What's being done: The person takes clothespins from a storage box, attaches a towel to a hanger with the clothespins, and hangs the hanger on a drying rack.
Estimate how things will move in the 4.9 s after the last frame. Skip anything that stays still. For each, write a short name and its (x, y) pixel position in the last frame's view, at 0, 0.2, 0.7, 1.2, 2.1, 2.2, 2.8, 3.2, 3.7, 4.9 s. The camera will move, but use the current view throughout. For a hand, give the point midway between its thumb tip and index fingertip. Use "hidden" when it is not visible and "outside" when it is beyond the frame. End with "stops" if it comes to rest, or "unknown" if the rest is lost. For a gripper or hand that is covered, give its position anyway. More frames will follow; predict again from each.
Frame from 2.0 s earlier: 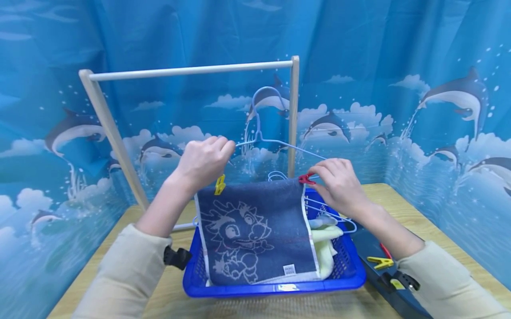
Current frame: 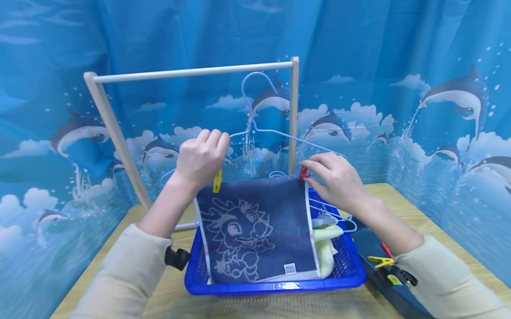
light blue wire hanger: (252, 130) (248, 125) (227, 117) (181, 105) (127, 108) (125, 109) (120, 103) (128, 114) (131, 121) (128, 119)
navy towel with dragon print: (255, 230) (254, 229) (230, 219) (193, 204) (148, 212) (144, 208) (140, 192) (138, 197) (145, 205) (144, 193)
yellow clothespin: (217, 181) (214, 179) (194, 177) (154, 170) (104, 172) (102, 172) (106, 168) (115, 174) (118, 180) (110, 172)
red clothespin: (304, 174) (301, 166) (287, 159) (246, 144) (195, 140) (191, 141) (180, 130) (179, 139) (180, 144) (184, 143)
left hand: (220, 138) (214, 135) (192, 129) (145, 119) (91, 126) (88, 127) (88, 121) (104, 132) (107, 141) (156, 148)
right hand: (303, 172) (309, 167) (327, 161) (310, 161) (290, 152) (290, 152) (290, 152) (289, 153) (290, 152) (317, 159)

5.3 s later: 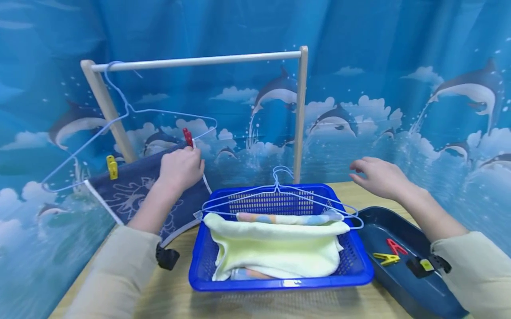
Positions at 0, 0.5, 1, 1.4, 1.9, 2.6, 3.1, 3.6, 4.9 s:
light blue wire hanger: (276, 186) (276, 186) (277, 187) (277, 186) (277, 186) (274, 175) (275, 170) (273, 161) (251, 126)
pale yellow towel: (275, 247) (275, 247) (275, 247) (275, 247) (275, 247) (275, 247) (275, 247) (274, 236) (263, 209)
left hand: (198, 160) (224, 177) (241, 196) (242, 201) (241, 201) (236, 188) (235, 184) (231, 177) (205, 147)
right hand: (350, 175) (366, 194) (366, 199) (359, 208) (353, 238) (354, 242) (356, 243) (357, 245) (353, 236)

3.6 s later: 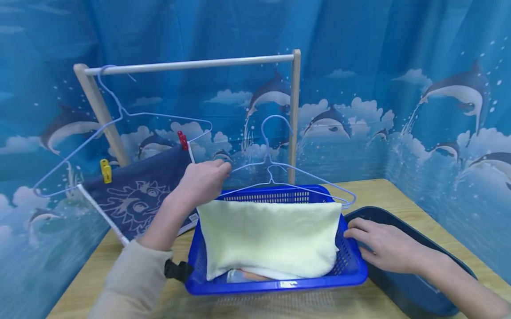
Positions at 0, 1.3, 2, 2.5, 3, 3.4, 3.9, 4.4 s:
light blue wire hanger: (267, 163) (246, 128) (246, 132) (248, 135) (249, 137) stops
pale yellow towel: (269, 237) (258, 210) (258, 212) (258, 214) stops
left hand: (226, 179) (200, 150) (201, 154) (203, 158) (204, 159) stops
right hand: (351, 244) (347, 236) (372, 218) (375, 205) (364, 227) (354, 242) (359, 247) (356, 248)

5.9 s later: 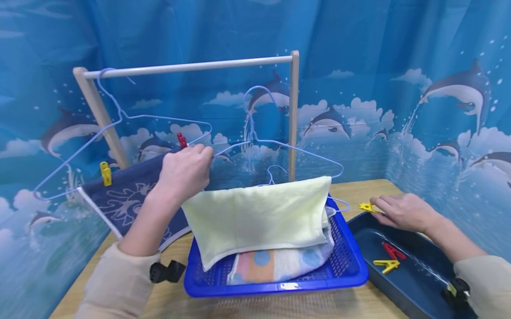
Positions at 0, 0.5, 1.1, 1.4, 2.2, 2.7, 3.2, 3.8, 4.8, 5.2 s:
pale yellow towel: (259, 218) (260, 219) (261, 219) (261, 219) (260, 219) (261, 219) (258, 218) (255, 220) (251, 224) (248, 226)
yellow clothespin: (370, 208) (367, 185) (363, 172) (354, 175) (330, 184) (332, 174) (303, 173) (251, 182) (213, 185) (209, 188)
right hand: (373, 209) (371, 187) (368, 172) (359, 173) (335, 181) (334, 173) (311, 173) (253, 181) (215, 181) (211, 184)

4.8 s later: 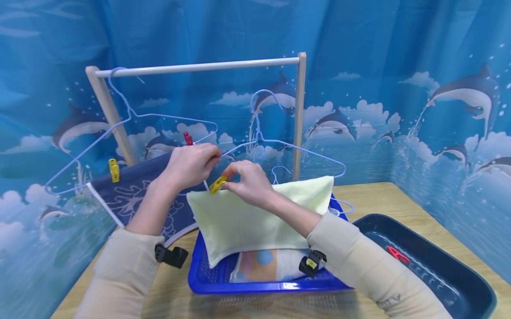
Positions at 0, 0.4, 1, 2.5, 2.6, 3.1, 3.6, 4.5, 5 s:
right hand: (221, 180) (217, 183) (218, 191) (215, 192) (215, 192) (221, 191) (249, 185) (348, 181) (375, 191)

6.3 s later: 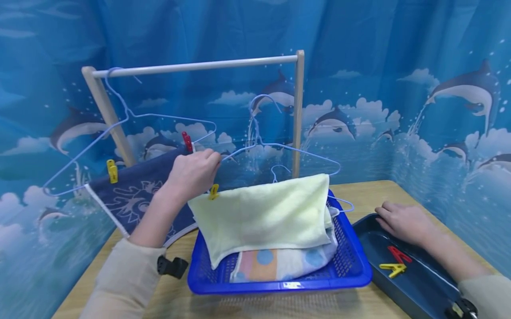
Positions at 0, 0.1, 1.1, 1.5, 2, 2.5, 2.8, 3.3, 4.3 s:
red clothespin: (400, 255) (400, 255) (400, 255) (406, 262) (397, 252) (390, 243) (391, 242) (392, 222) (387, 211)
right hand: (377, 217) (378, 219) (380, 247) (387, 251) (385, 246) (381, 245) (381, 242) (385, 223) (380, 207)

